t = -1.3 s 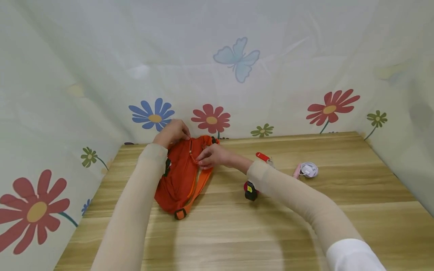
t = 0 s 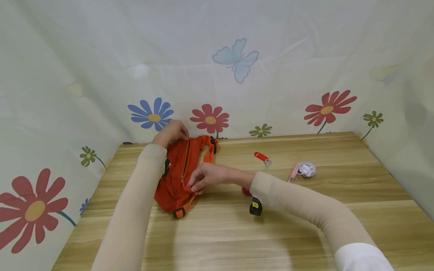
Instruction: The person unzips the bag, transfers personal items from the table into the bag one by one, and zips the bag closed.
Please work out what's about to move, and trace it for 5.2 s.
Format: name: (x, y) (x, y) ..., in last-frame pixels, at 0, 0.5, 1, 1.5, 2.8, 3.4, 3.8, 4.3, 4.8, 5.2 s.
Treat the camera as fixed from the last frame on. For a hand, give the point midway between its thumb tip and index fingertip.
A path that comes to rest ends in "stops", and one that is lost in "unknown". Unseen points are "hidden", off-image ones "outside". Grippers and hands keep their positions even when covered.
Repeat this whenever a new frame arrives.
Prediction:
left hand: (184, 139) (183, 139) (181, 139) (176, 147) (174, 165) (173, 164) (171, 159) (170, 153) stops
right hand: (188, 189) (185, 204) (191, 202) (235, 184) (245, 185) (256, 178) (268, 169) (283, 162) (294, 163) (294, 167)

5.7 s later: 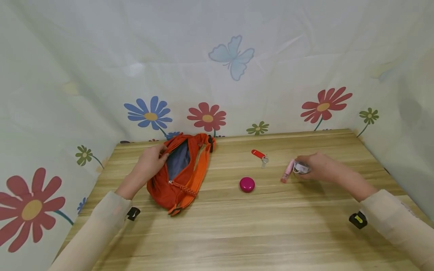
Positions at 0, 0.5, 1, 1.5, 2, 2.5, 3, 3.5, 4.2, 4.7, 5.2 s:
pink lip balm tube: (288, 172) (288, 172) (288, 172) (288, 172) (288, 172) (288, 172) (288, 172) (288, 172) (283, 170) (277, 171) (277, 175)
coiled white earphones: (301, 168) (299, 168) (296, 167) (296, 166) (294, 161) (292, 161) (293, 166) (293, 169) (292, 170) hidden hidden
right hand: (289, 169) (290, 168) (289, 166) (289, 165) (285, 160) (284, 161) (286, 165) (285, 168) (277, 170) (269, 172) (268, 173)

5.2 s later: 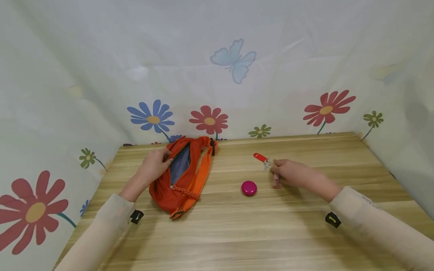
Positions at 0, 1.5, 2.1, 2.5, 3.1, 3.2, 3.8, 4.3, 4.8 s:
pink lip balm tube: (276, 179) (265, 171) (253, 165) (248, 167) (243, 165) (243, 165) (240, 160) (232, 155) (219, 151)
right hand: (270, 176) (263, 172) (253, 168) (247, 170) (242, 167) (241, 167) (238, 163) (229, 158) (216, 155)

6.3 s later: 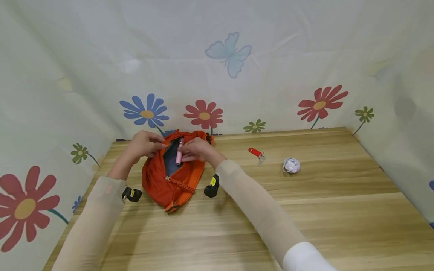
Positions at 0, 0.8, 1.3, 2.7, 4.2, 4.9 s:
pink lip balm tube: (180, 152) (175, 152) (170, 153) hidden hidden hidden
right hand: (176, 149) (174, 145) (174, 145) (254, 154) (285, 170) (283, 170)

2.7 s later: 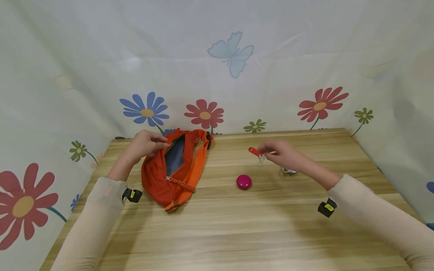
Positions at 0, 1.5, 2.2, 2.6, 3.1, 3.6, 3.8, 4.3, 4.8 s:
right hand: (255, 154) (285, 171) (283, 170) (283, 170) (283, 170) (281, 167) stops

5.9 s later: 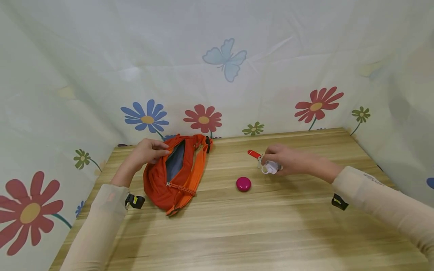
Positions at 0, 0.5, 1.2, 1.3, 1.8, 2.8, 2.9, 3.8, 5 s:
coiled white earphones: (271, 167) (268, 167) (265, 169) (264, 169) (255, 167) (233, 162) (231, 161) (205, 157) (174, 150)
right hand: (264, 169) (261, 170) (258, 171) (257, 171) (250, 169) (226, 165) (224, 164) (198, 159) (171, 150)

